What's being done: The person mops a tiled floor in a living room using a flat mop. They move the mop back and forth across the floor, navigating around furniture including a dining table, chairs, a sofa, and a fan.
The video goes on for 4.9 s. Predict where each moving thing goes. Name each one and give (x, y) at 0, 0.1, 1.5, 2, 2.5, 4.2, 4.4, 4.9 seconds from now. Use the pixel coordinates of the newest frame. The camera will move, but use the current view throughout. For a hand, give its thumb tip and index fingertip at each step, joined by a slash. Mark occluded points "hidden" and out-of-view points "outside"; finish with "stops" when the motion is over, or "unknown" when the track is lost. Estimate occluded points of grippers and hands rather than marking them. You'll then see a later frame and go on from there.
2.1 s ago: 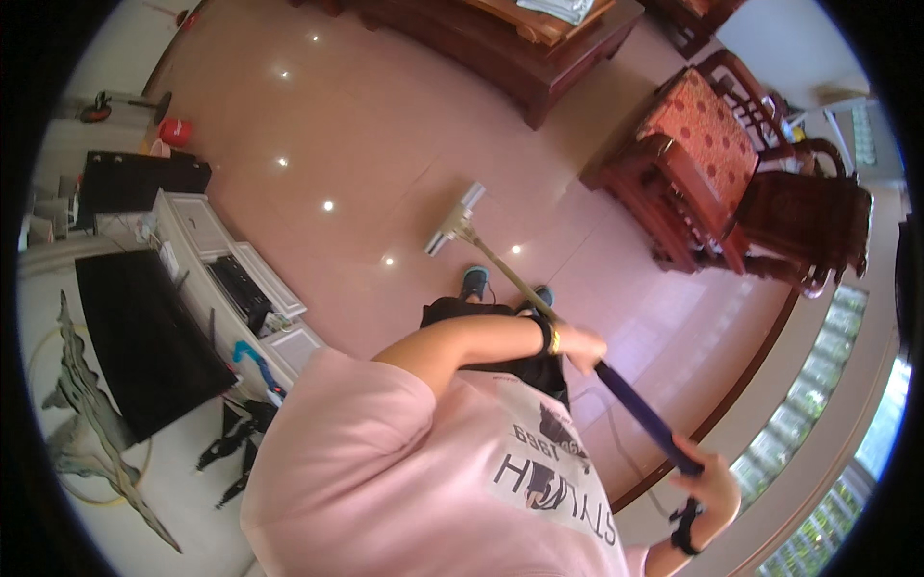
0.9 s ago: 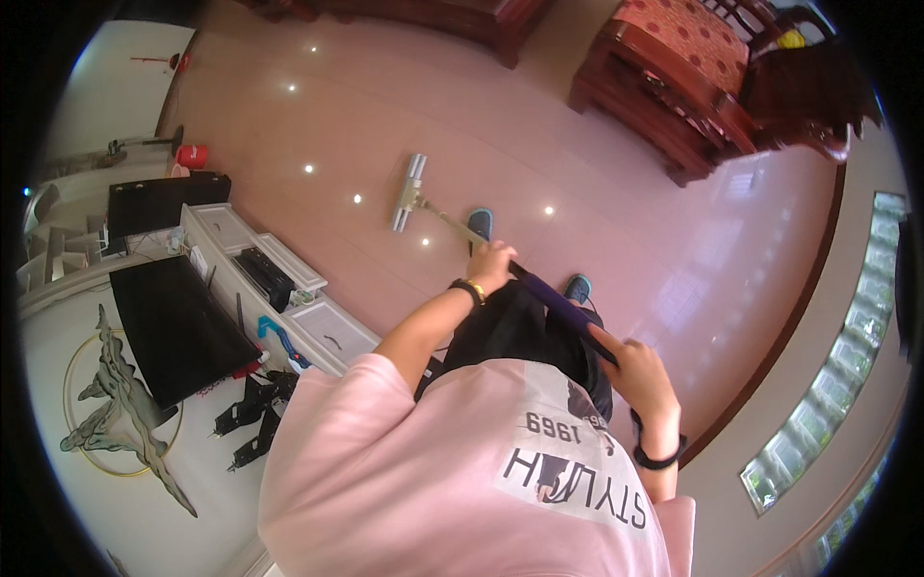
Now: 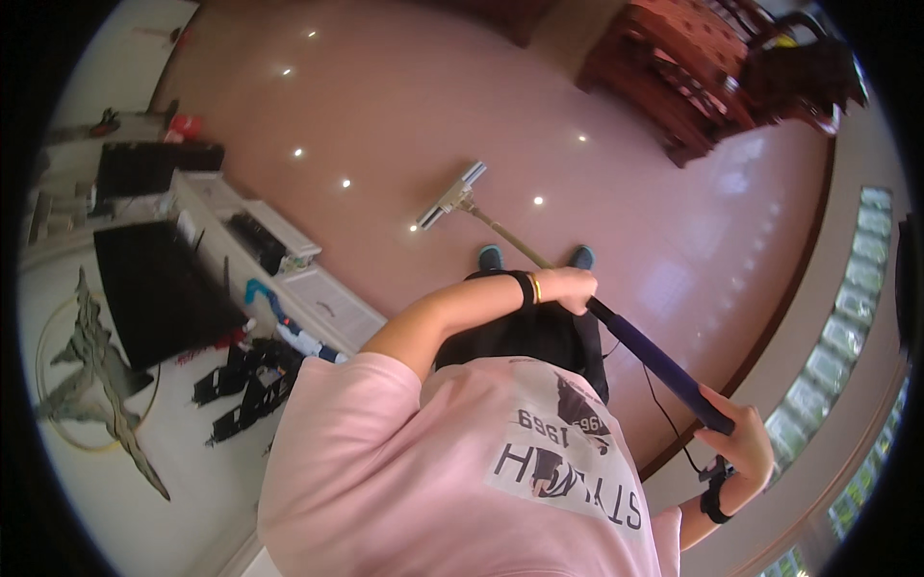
flat mop with purple handle: (543, 264) (509, 260) (596, 298) (642, 314) (449, 231) (690, 325) (604, 340) (549, 344)
left hand: (578, 307)/(576, 303) (546, 297)/(545, 293) (612, 321)/(615, 312) (667, 351)/(665, 347) (473, 261)/(471, 251) (706, 338)/(701, 334) (632, 330)/(626, 329) (562, 320)/(562, 314)
right hand: (702, 434)/(704, 385) (672, 412)/(669, 364) (726, 389)/(723, 363) (765, 421)/(768, 414) (568, 299)/(566, 285) (823, 403)/(818, 375) (774, 363)/(757, 340) (692, 338)/(669, 324)

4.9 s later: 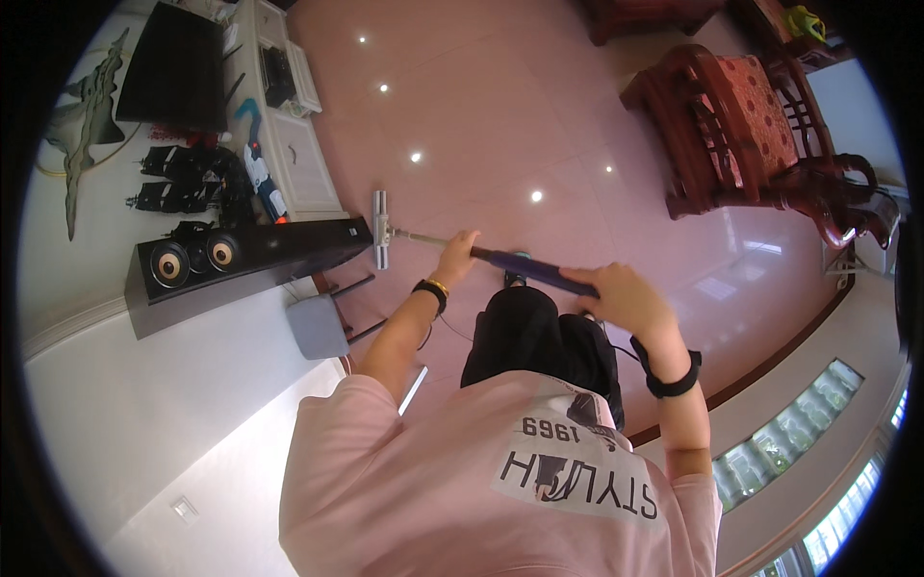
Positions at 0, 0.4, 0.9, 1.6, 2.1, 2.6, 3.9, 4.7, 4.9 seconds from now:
flat mop with purple handle: (445, 242) (528, 272) (699, 348) (674, 269) (625, 193) (688, 252) (696, 206) (738, 359) (738, 384)
left hand: (476, 250)/(479, 244) (531, 284)/(542, 281) (686, 385)/(689, 380) (667, 328)/(666, 321) (620, 225)/(622, 224) (685, 280)/(683, 274) (691, 232)/(687, 231) (725, 388)/(726, 380) (737, 413)/(739, 408)
right hand: (584, 302)/(565, 271) (663, 363)/(656, 335) (767, 485)/(778, 459) (745, 429)/(750, 408) (698, 324)/(699, 290) (757, 370)/(760, 343) (758, 324)/(756, 301) (794, 484)/(799, 461) (802, 500)/(806, 479)

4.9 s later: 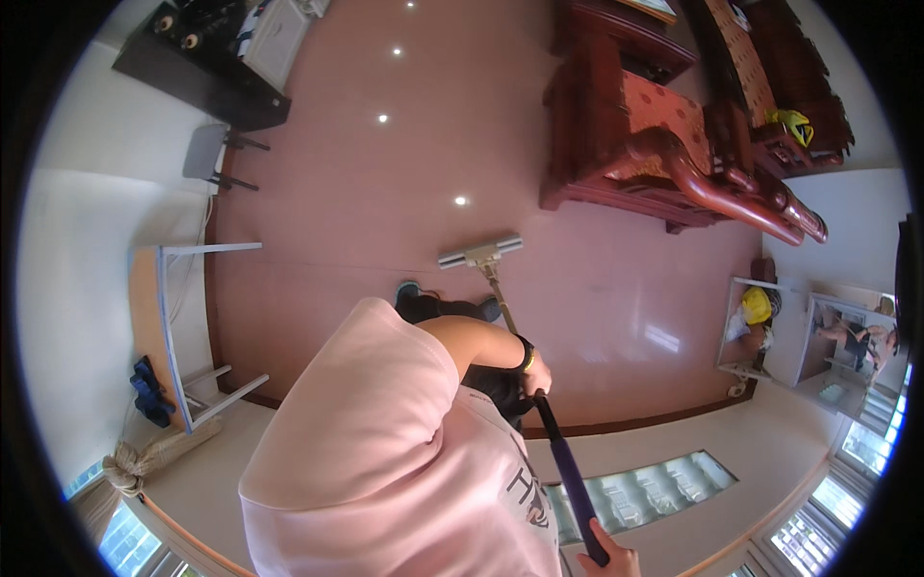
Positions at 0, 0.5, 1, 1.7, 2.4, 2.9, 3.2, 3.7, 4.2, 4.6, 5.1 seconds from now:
flat mop with purple handle: (513, 326) (371, 285) (273, 273) (460, 298) (562, 337) (553, 339) (557, 334) (565, 352) (546, 343) (372, 346) (322, 360)
left hand: (522, 399)/(529, 396) (427, 327)/(433, 317) (312, 290)/(313, 276) (483, 327)/(491, 310) (572, 355)/(573, 349) (562, 360)/(566, 356) (572, 360)/(577, 355) (581, 397)/(584, 391) (582, 366)/(583, 362) (418, 349)/(420, 340) (362, 366)/(352, 350)
right hand: (591, 555)/(605, 518) (515, 456)/(498, 407) (334, 329)/(321, 304) (605, 385)/(596, 356) (793, 517)/(802, 521) (790, 522)/(785, 533) (741, 468)/(751, 453) (678, 480)/(691, 468) (710, 455)/(716, 437) (515, 406)/(516, 388) (412, 400)/(392, 378)

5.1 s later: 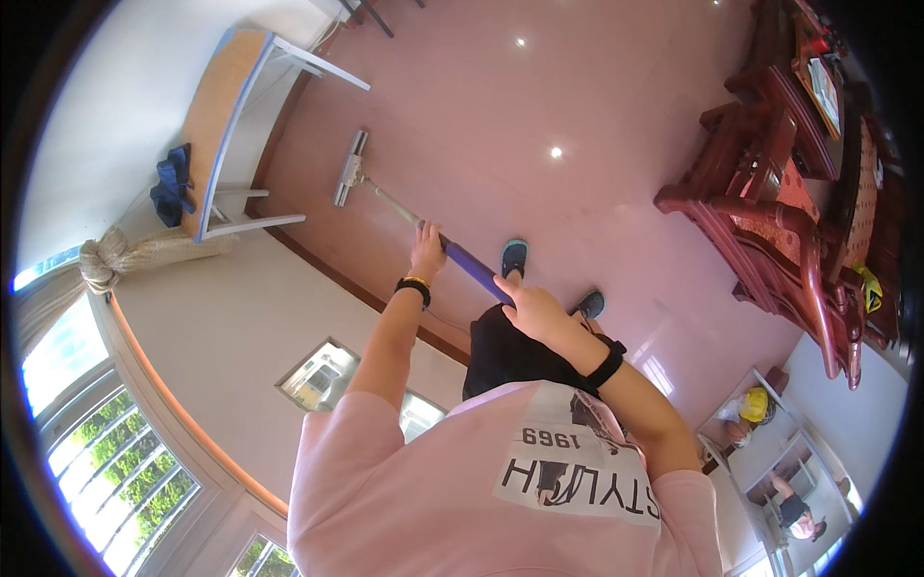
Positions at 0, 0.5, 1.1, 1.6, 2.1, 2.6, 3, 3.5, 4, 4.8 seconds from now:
flat mop with purple handle: (414, 221) (492, 250) (655, 359) (528, 301) (436, 309) (552, 345) (677, 371) (654, 368) (585, 283) (713, 372)
left hand: (440, 249)/(441, 227) (498, 272)/(498, 249) (666, 386)/(667, 383) (542, 308)/(539, 305) (460, 324)/(464, 311) (564, 347)/(568, 340) (690, 387)/(686, 376) (663, 391)/(662, 386) (591, 295)/(591, 285) (711, 387)/(720, 376)
right hand: (505, 310)/(497, 278) (590, 342)/(585, 312) (730, 456)/(736, 445) (631, 382)/(636, 373) (534, 388)/(514, 355) (658, 409)/(644, 390) (761, 439)/(763, 418) (725, 451)/(730, 446) (668, 376)/(664, 348) (762, 446)/(766, 431)

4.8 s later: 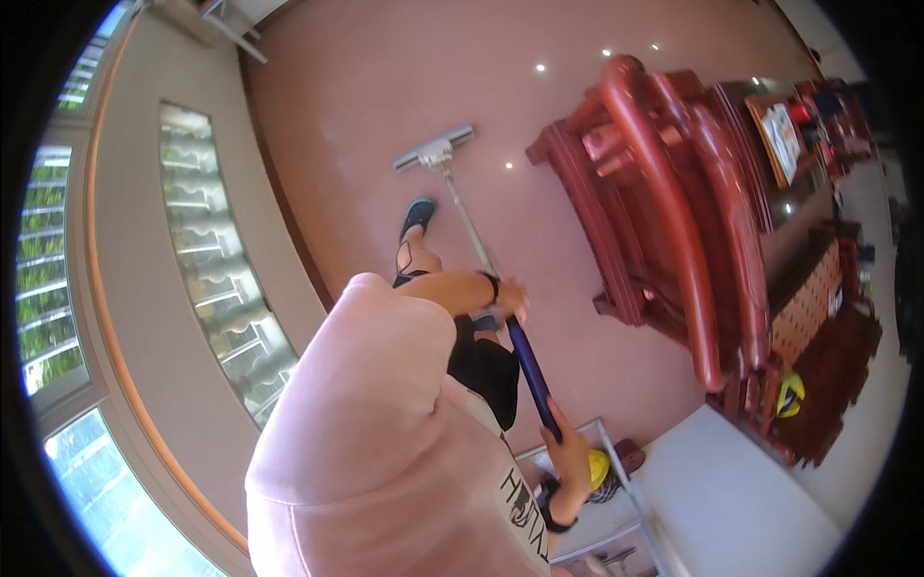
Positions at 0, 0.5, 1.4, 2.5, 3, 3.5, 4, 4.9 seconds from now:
flat mop with purple handle: (488, 270) (527, 380) (305, 209) (551, 378) (523, 371) (427, 266) (489, 295) (631, 438)
left hand: (499, 330)/(519, 324) (535, 447)/(535, 437) (333, 242)/(340, 237) (569, 411)/(574, 403) (544, 421)/(544, 411) (440, 297)/(448, 284) (490, 314)/(497, 287) (629, 463)/(626, 453)
right hand: (545, 431)/(555, 399) (563, 574)/(580, 543) (342, 304)/(345, 264) (642, 498)/(646, 473) (615, 521)/(623, 493) (498, 385)/(496, 352) (572, 408)/(568, 384) (702, 555)/(708, 533)

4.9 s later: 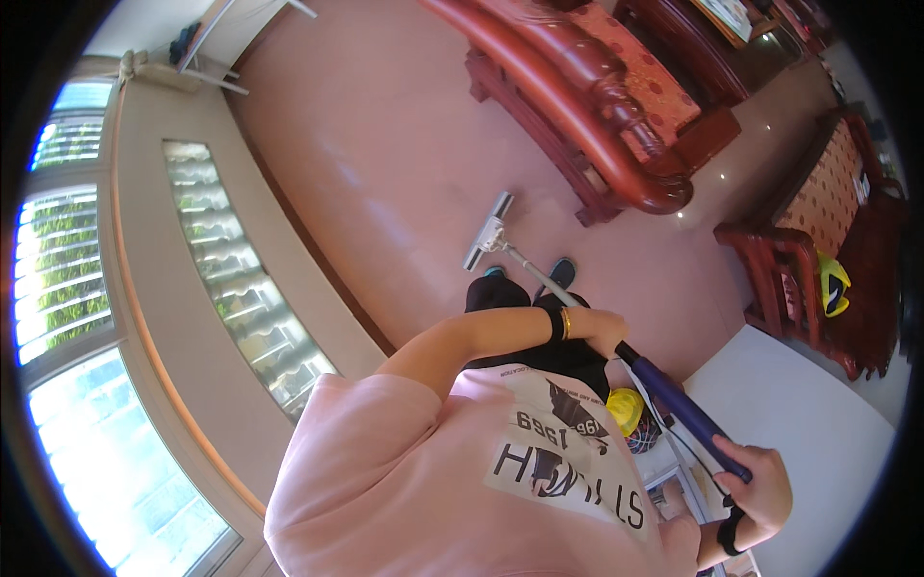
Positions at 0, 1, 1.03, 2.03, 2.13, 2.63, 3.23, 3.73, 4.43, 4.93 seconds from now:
flat mop with purple handle: (575, 304) (404, 292) (408, 292) (633, 287) (625, 277) (591, 235) (628, 306) (602, 330) (489, 366) (530, 348)
left hand: (606, 358)/(602, 346) (437, 299)/(434, 284) (441, 298)/(438, 283) (660, 320)/(656, 310) (649, 314)/(646, 305) (603, 272)/(610, 256) (664, 341)/(660, 337) (645, 343)/(640, 336) (518, 356)/(509, 345) (549, 335)/(545, 326)
right hand: (718, 482)/(719, 440) (518, 331)/(493, 304) (526, 331)/(500, 304) (793, 374)/(786, 351) (785, 376)/(779, 354) (717, 355)/(709, 327) (792, 443)/(786, 409) (808, 386)/(784, 357) (609, 362)/(582, 352) (666, 335)/(638, 323)

